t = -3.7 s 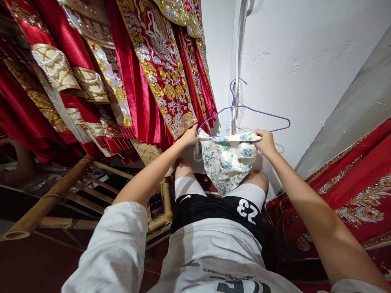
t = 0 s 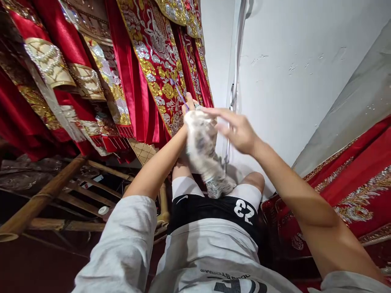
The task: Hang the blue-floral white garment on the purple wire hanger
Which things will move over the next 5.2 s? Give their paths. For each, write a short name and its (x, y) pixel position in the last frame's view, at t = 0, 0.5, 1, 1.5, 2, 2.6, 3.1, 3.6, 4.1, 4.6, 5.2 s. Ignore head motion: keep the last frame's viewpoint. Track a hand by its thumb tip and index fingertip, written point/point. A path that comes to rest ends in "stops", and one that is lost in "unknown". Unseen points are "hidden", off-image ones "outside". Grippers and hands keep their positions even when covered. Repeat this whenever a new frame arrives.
blue-floral white garment: (203, 148) (173, 158) (226, 131) (227, 148) (228, 147) (221, 148) (227, 146) (232, 147) (230, 147) (230, 150) (223, 152)
purple wire hanger: (185, 101) (189, 129) (247, 97) (235, 114) stops
left hand: (192, 92)/(195, 107) (208, 91)/(217, 100) unknown
right hand: (219, 121)/(200, 110) (210, 151)/(216, 116) (252, 120)/(264, 108) (237, 142)/(230, 132) (226, 160)/(231, 163) (235, 159)/(236, 161) (236, 163)/(239, 165) (240, 149)/(243, 155) (245, 115)/(249, 120) (239, 121)/(243, 125) (226, 155)/(229, 157)

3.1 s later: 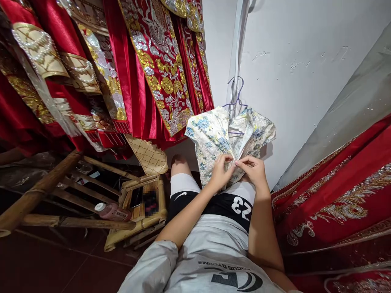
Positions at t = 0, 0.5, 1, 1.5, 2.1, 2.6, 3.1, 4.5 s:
blue-floral white garment: (226, 145) (231, 146) (229, 146) (229, 149) (222, 151) (223, 172) (229, 175) (224, 154)
left hand: (236, 165)/(234, 161) (234, 167)/(230, 168) (230, 174)/(227, 175) (242, 119)/(237, 124) (189, 120)/(189, 125) (226, 136)/(224, 141) (247, 150)/(251, 141) (206, 113)/(212, 110)
right hand: (235, 162)/(237, 164) (239, 148)/(242, 154) (245, 114)/(249, 119) (239, 120)/(242, 123) (225, 154)/(228, 156) (226, 161)/(227, 161) unknown

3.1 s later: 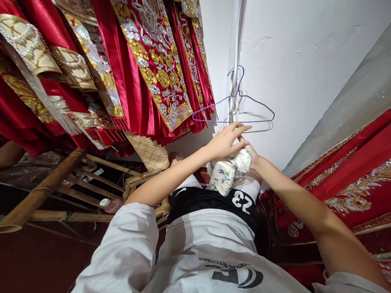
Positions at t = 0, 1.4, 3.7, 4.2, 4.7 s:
blue-floral white garment: (229, 169) (225, 148) hidden hidden (221, 145)
left hand: (248, 144)/(251, 135) (205, 107)/(212, 103) unknown

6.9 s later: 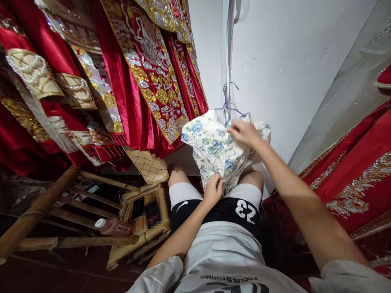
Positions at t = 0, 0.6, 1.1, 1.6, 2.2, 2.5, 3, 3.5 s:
blue-floral white garment: (222, 149) (223, 151) (224, 152) (225, 153) (226, 168) (223, 178) (224, 177) (221, 164)
left hand: (222, 181)/(223, 183) (225, 125)/(227, 118) (217, 102)/(215, 108) unknown
right hand: (227, 132)/(231, 135) (230, 113)/(234, 114) (225, 133)/(225, 136) (229, 151)/(232, 154) (225, 150)/(226, 160) (233, 137)/(220, 154) (224, 160)/(226, 159) (243, 138)/(239, 138)

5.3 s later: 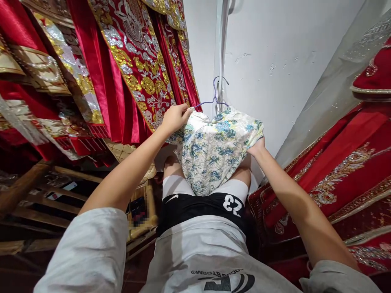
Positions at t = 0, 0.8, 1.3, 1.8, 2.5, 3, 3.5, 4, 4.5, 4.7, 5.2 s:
blue-floral white garment: (214, 147) (223, 127) (171, 171) (212, 139) (214, 146) (214, 145) (214, 145) (215, 145) (211, 143) (212, 143) (215, 144)
purple wire hanger: (216, 108) (213, 93) (178, 142) (228, 102) (220, 113) stops
left hand: (193, 110)/(186, 116) (194, 111)/(193, 116) (189, 108)/(196, 122) (187, 125)/(197, 128) (208, 165)/(203, 160) (212, 169)/(210, 164) (213, 171)/(210, 166) (215, 171)/(213, 166) (200, 165)/(192, 160) (207, 169)/(200, 162) (219, 175)/(218, 177)
right hand: (240, 123)/(232, 124) (251, 97)/(232, 104) (209, 157)/(207, 127) (238, 124)/(247, 112) (219, 160)/(217, 163) (218, 162)/(219, 170) (220, 163)/(219, 165) (220, 163)/(220, 163) (215, 165)/(217, 171) (214, 170)/(215, 174) (221, 162)/(223, 166)

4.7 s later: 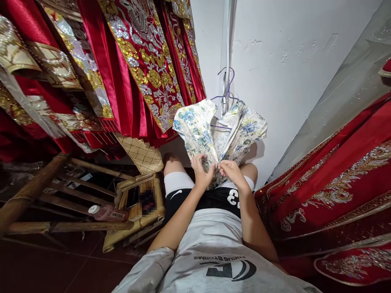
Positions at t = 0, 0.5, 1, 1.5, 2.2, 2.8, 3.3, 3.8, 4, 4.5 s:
blue-floral white garment: (218, 138) (220, 139) (225, 137) (228, 143) (219, 138) (224, 157) (219, 164) (240, 164) (234, 162) (212, 150)
left hand: (212, 164)/(205, 157) (224, 170)/(223, 172) (234, 177)/(234, 178) (238, 116)/(238, 116) (178, 130)/(177, 135) (206, 129)/(207, 133) (228, 140)/(224, 130) (221, 168)/(215, 169) (202, 163)/(197, 162) (193, 138)/(192, 139)
right hand: (219, 165)/(220, 169) (227, 157)/(228, 161) (236, 109)/(233, 116) (242, 116)/(239, 124) (224, 132)/(224, 137) (256, 131)/(253, 140) (230, 129)/(218, 136) (253, 144)/(253, 137) (254, 140)/(262, 137) (236, 125)/(235, 128)

